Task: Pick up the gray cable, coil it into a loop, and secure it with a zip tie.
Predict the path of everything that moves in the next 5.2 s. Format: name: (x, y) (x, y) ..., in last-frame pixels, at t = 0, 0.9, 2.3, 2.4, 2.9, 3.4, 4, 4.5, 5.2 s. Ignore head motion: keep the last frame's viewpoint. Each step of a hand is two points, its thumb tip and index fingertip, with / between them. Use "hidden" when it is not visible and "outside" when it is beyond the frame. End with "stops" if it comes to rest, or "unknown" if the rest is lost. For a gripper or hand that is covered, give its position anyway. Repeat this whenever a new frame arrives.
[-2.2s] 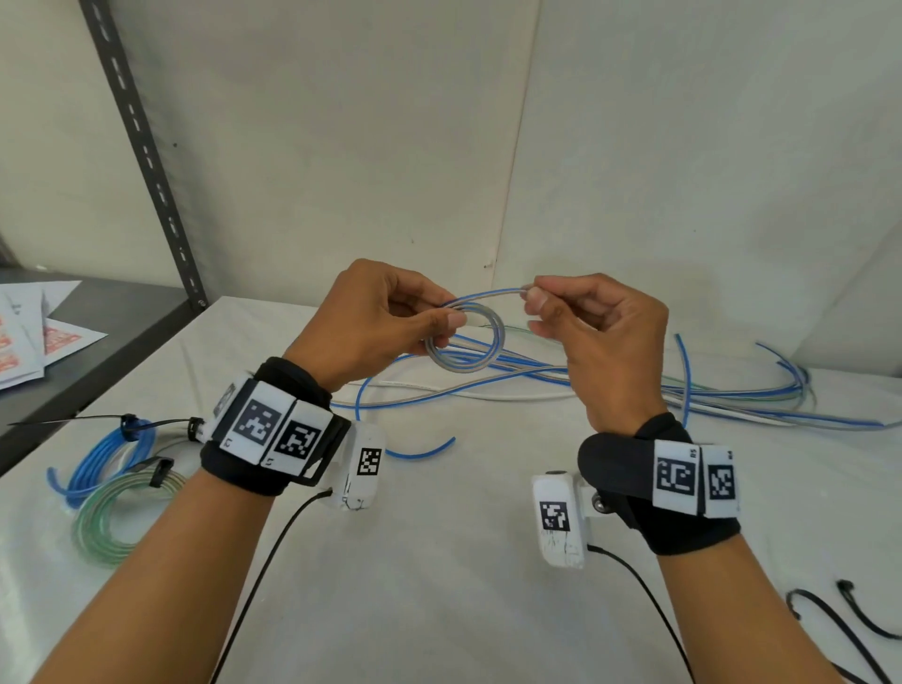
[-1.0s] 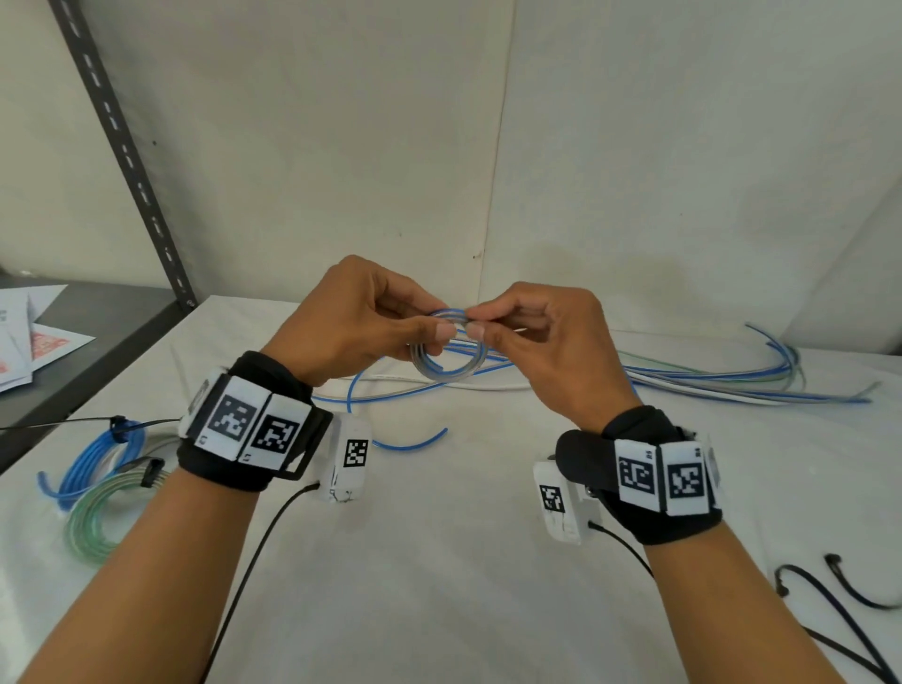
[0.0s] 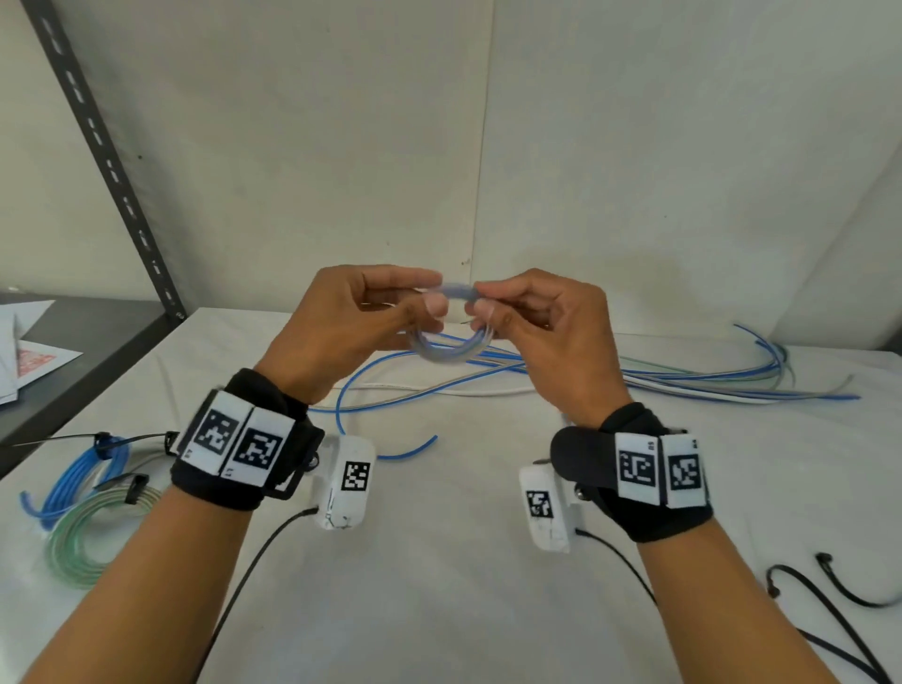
gray and blue cable: (450, 323) (450, 280) (434, 293) (440, 306) (430, 337) (431, 286) (442, 372) (420, 310) (448, 364)
left hand: (436, 299)/(439, 285) (426, 278)/(434, 272) (389, 230)/(435, 285) (415, 247)/(443, 288) (424, 313)/(429, 307) (407, 262)/(415, 261) (449, 293)/(427, 354) (388, 235)/(375, 285) (444, 347)/(448, 343)
right hand: (482, 304)/(484, 289) (479, 290)/(490, 268) (468, 301)/(481, 291) (470, 305)/(483, 294) (469, 314)/(459, 300) (467, 293)/(478, 281) (466, 344)/(462, 334) (473, 293)/(468, 292) (472, 335)/(465, 322)

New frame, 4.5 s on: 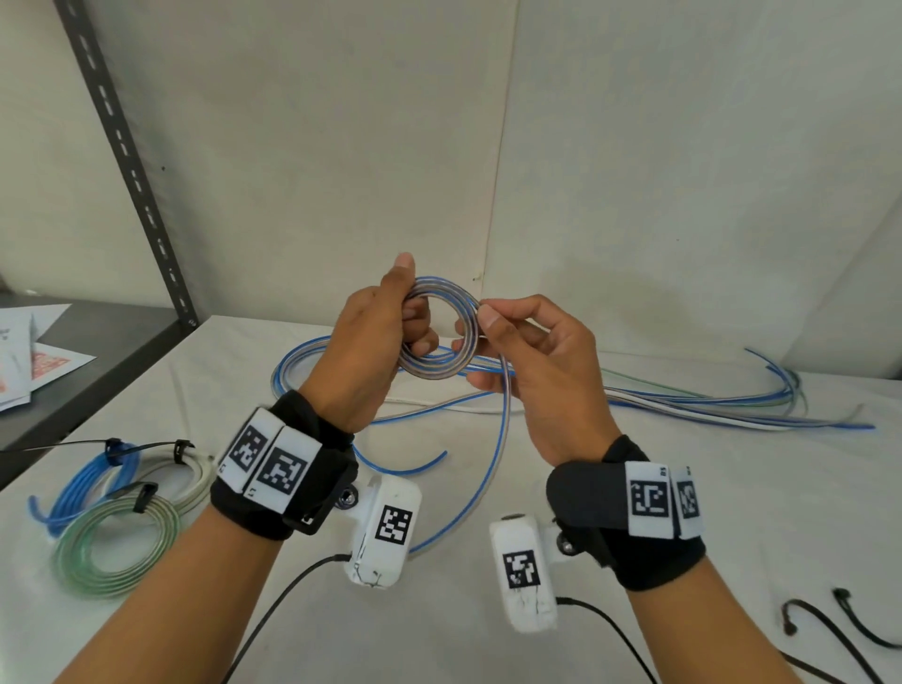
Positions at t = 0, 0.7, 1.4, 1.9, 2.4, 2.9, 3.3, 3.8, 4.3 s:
gray and blue cable: (437, 327) (463, 382) (463, 302) (472, 338) (471, 355) (456, 288) (469, 291) (458, 389) (459, 339)
left hand: (408, 253)/(394, 302) (459, 365)/(462, 361) (439, 283)/(447, 287) (459, 317)/(471, 305) (458, 339)/(458, 332) (422, 271)/(428, 272) (435, 275)/(441, 279) (465, 378)/(468, 372) (447, 326)/(452, 331)
right hand: (491, 313)/(485, 311) (488, 354)/(481, 341) (510, 300)/(518, 291) (503, 326)/(514, 305) (500, 330)/(487, 313) (517, 305)/(515, 297) (502, 306)/(522, 304) (480, 370)/(491, 361) (508, 308)/(511, 309)

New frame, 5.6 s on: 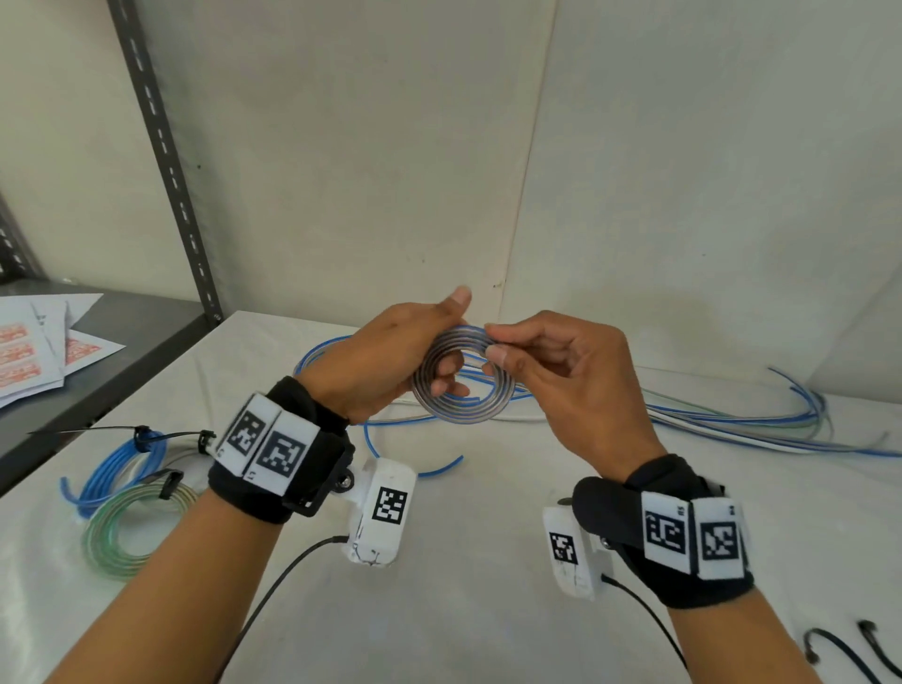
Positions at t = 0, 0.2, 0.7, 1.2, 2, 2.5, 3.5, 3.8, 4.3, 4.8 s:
gray and blue cable: (464, 374) (464, 385) (462, 374) (485, 356) (480, 353) (469, 386) (479, 402) (489, 404) (624, 518) (645, 538)
left hand: (475, 287)/(480, 352) (481, 306)/(475, 357) (478, 306)/(469, 349) (475, 341)/(476, 340) (463, 344)/(465, 334) (484, 310)/(463, 365) (484, 341)/(452, 378) (496, 346)/(462, 385) (636, 453)/(608, 498) (643, 470)/(630, 516)
right hand: (494, 353)/(492, 337) (490, 355)/(489, 345) (489, 364)/(503, 347) (518, 349)/(533, 330) (510, 351)/(533, 341) (489, 373)/(503, 359) (488, 387)/(497, 396) (492, 389)/(510, 406) (632, 497)/(658, 510) outside/(816, 677)

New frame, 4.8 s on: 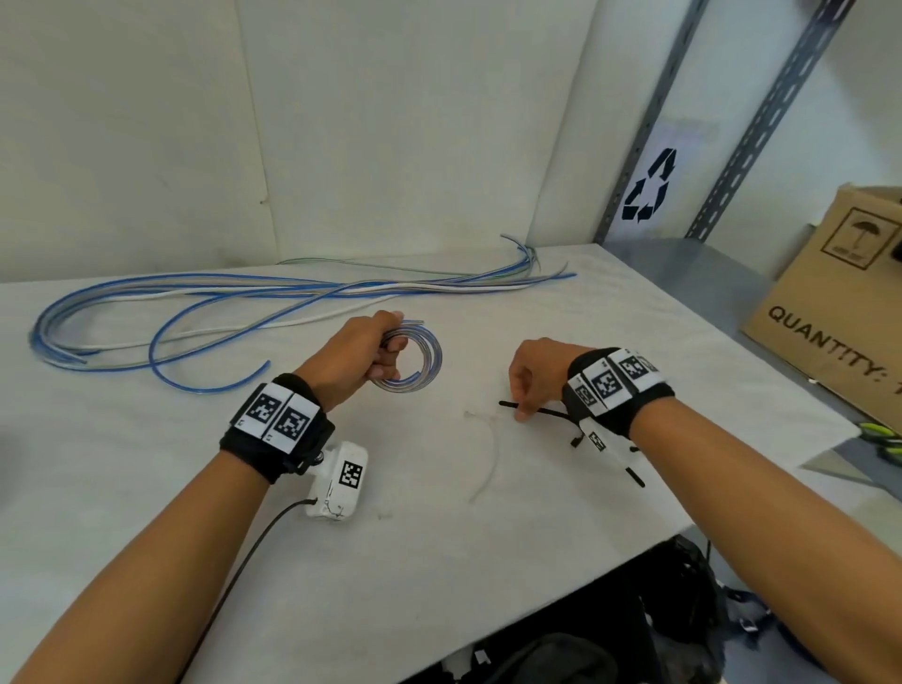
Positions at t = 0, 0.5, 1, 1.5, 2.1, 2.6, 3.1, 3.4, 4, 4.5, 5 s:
gray and blue cable: (407, 355) (332, 300) (228, 272) (205, 256) (221, 249) (235, 249) (253, 261) (297, 290) (252, 287) (240, 275) (241, 269)
black zip tie: (541, 410) (437, 269) (234, 218) (221, 229) (222, 245) (237, 248) (258, 251) (294, 242) (221, 222) (193, 200) (204, 206)
left hand: (399, 312)/(392, 343) (314, 257)/(317, 290) (208, 220)/(221, 252) (196, 208)/(216, 230) (214, 205)/(232, 226) (230, 210)/(238, 233) (259, 226)/(257, 252) (300, 242)/(291, 272) (239, 218)/(210, 240) (224, 202)/(193, 226) (215, 196)/(196, 223)
right hand: (517, 421)/(524, 404) (445, 242)/(438, 248) (279, 196)/(263, 196) (259, 214)/(240, 229) (253, 227)/(247, 240) (265, 221)/(263, 228) (279, 219)/(271, 220) (329, 207)/(330, 220) (262, 222)/(249, 233) (243, 213)/(238, 220) (267, 208)/(255, 209)

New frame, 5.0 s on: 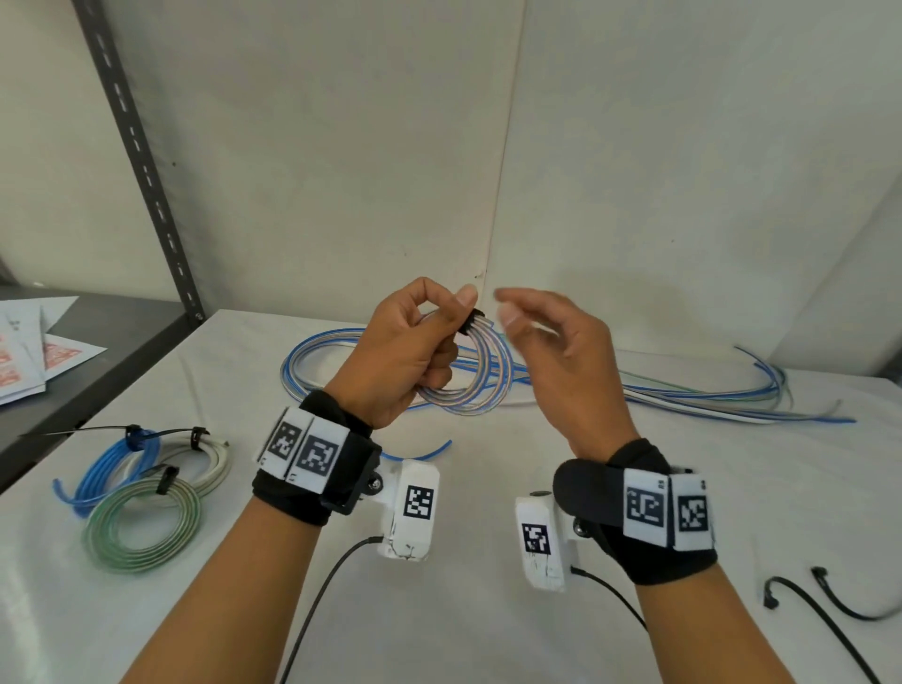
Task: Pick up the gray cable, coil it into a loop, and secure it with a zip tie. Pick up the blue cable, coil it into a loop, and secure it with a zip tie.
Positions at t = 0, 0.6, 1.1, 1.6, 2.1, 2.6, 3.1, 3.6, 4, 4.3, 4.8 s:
gray and blue cable: (468, 365) (489, 315) (485, 306) (482, 303) (410, 353) (57, 543) (182, 545) (218, 530) (244, 519) stops
black zip tie: (472, 319) (497, 277) (499, 272) (499, 274) (439, 301) (189, 414) (242, 452) hidden hidden hidden hidden
blue cable: (430, 453) (430, 453) (430, 453) (430, 453) (430, 453) (430, 453) (430, 453) (430, 453) (470, 293) (571, 302) (554, 299)
left hand: (466, 291)/(440, 314) (470, 316)/(482, 319) (454, 299)/(461, 303) (458, 310)/(460, 297) (422, 335)/(433, 356) (184, 468)/(201, 441) (205, 407)/(193, 384) (383, 394)/(355, 393) (414, 299)/(423, 318) (466, 283)/(437, 338) (442, 284)/(416, 334)
right hand: (508, 306)/(495, 305) (512, 317)/(527, 276) (506, 324)/(524, 279) (529, 306)/(536, 279) (426, 360)/(436, 324) (224, 446)/(233, 438) (255, 501)/(285, 484) (400, 468)/(420, 445) (424, 375)/(435, 384) (515, 352)/(568, 313) (573, 331)/(576, 343)

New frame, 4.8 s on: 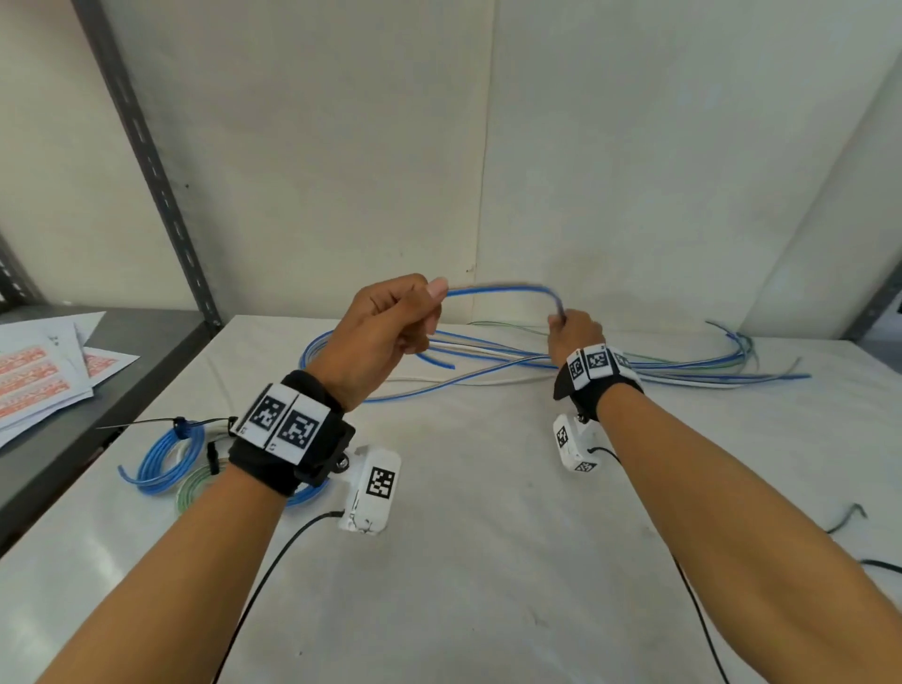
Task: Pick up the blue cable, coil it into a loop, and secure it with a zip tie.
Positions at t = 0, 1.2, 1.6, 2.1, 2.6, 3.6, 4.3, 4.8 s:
blue cable: (528, 288) (588, 165) (516, 220) (511, 230) (530, 246) (482, 328) (493, 295) (482, 304)
left hand: (434, 282)/(416, 323) (407, 259)/(421, 309) (397, 272)/(422, 302) (411, 256)/(434, 279) (464, 300)/(475, 299) (467, 335)/(470, 319) (457, 302)/(461, 285) (459, 310)/(462, 292)
right hand: (555, 314)/(560, 326) (598, 261)/(613, 266) (525, 278)/(546, 290) (501, 316)/(498, 327) (512, 309)/(508, 297) (497, 315)/(495, 311) (516, 289)/(506, 297) (492, 304)/(498, 300)

